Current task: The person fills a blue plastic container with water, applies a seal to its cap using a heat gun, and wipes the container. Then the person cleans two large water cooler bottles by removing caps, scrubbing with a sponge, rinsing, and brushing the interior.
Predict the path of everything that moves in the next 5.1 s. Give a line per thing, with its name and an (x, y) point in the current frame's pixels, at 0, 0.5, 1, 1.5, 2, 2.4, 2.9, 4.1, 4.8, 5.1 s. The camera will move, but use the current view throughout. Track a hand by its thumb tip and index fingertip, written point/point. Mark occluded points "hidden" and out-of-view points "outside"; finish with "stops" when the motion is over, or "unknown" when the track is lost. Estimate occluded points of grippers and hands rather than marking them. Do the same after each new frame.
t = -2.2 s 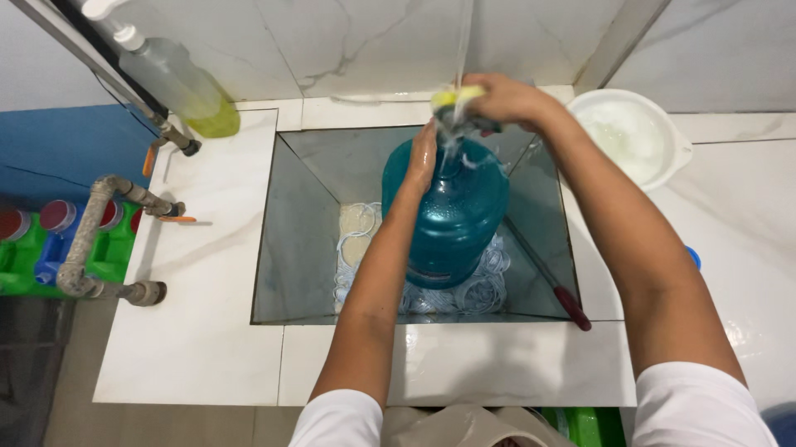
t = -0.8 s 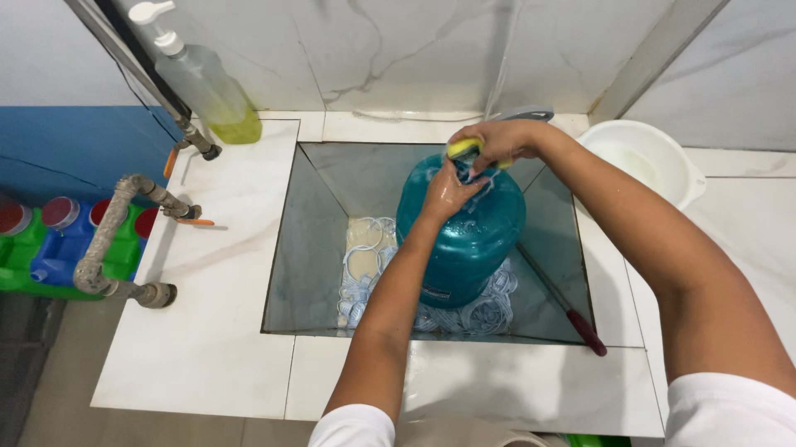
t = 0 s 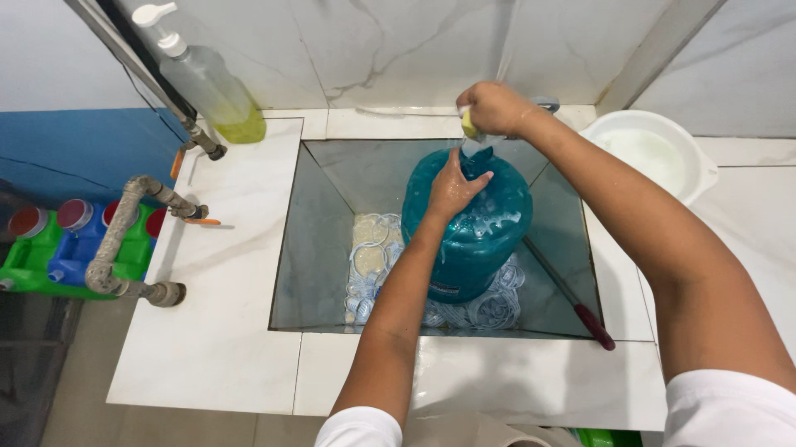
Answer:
teal water cooler bottle: (469, 226) (450, 224) (439, 221) (423, 232) (414, 231) (415, 237) (405, 236) (413, 232) (438, 226) (453, 220)
yellow sponge: (469, 124) (475, 183) (425, 231) (446, 187) (454, 221) (471, 223) (462, 278) (440, 179) (450, 155) (472, 127)
left hand: (491, 174)/(460, 144) (467, 162)/(437, 138) (435, 163)/(427, 161) (394, 176)/(389, 177) (376, 170)/(370, 174) (376, 184)/(371, 182) (348, 189)/(345, 190) (368, 189)/(353, 184) (423, 168)/(435, 150) (450, 143)/(458, 132)
right hand: (474, 115)/(456, 109) (455, 211)/(458, 186) (441, 230)/(439, 219) (441, 211)/(443, 201) (449, 219)/(450, 209) (460, 221)/(456, 220) (458, 242)/(458, 249) (451, 193)/(444, 186) (446, 165)/(441, 145) (479, 141)/(465, 131)

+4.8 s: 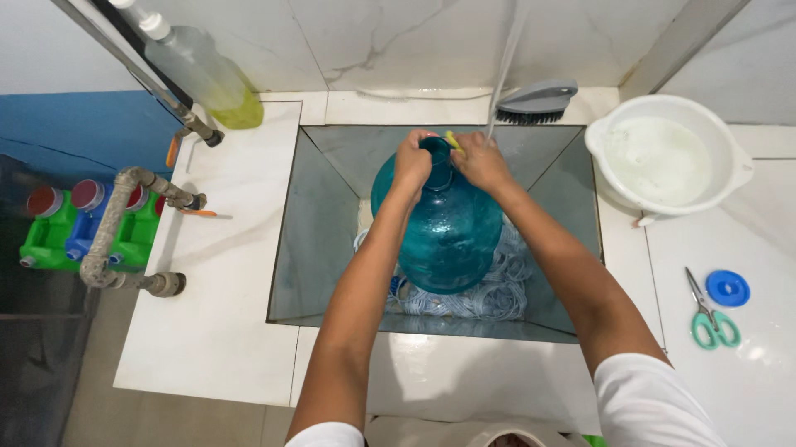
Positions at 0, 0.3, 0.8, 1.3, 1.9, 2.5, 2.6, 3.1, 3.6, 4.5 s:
teal water cooler bottle: (440, 217) (456, 212) (468, 213) (469, 213) (465, 209) (431, 206) (408, 211) (393, 239) (375, 254) (370, 249)
yellow sponge: (454, 142) (477, 112) (470, 123) (551, 128) (651, 135) (668, 161) stops
long metal bottle brush with red grip: (560, 272) (560, 272) (560, 272) (560, 272) (560, 272) (538, 244) (547, 242) (547, 219) (518, 219) (444, 196)
left hand: (425, 156)/(438, 136) (453, 128)/(463, 116) (451, 103)/(479, 100) (457, 116)/(465, 106) (467, 133)/(457, 119) (458, 142)/(437, 107) (436, 153)/(415, 117) (416, 216)/(408, 177) (474, 175)/(452, 204) (430, 179)/(426, 191)
right hand: (449, 152)/(445, 130) (485, 126)/(470, 115) (490, 114)/(467, 118) (461, 116)/(466, 128) (611, 152)/(624, 137) (543, 246)/(553, 245) (549, 243)/(553, 246) (629, 308)/(628, 280) (638, 263)/(611, 229) (507, 219)/(483, 200)

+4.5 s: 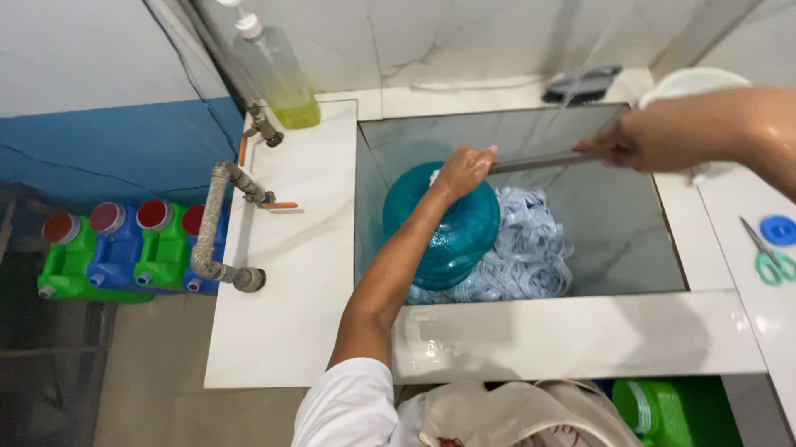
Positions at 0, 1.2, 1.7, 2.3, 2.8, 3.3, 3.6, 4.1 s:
teal water cooler bottle: (445, 227) (519, 223) (594, 277) (616, 278) (643, 286) (659, 300) (653, 295) (637, 268)
long metal bottle brush with red grip: (535, 163) (695, 311) outside outside outside outside outside outside
left hand: (498, 158)/(489, 172) (629, 302)/(663, 278) (678, 436)/(734, 419) (668, 436)/(735, 425) (680, 436)/(744, 446) (734, 446)/outside (695, 440)/outside (676, 418)/(735, 423)
right hand: (606, 174)/(572, 163) (705, 318)/(716, 313) outside outside outside outside (714, 446)/outside outside

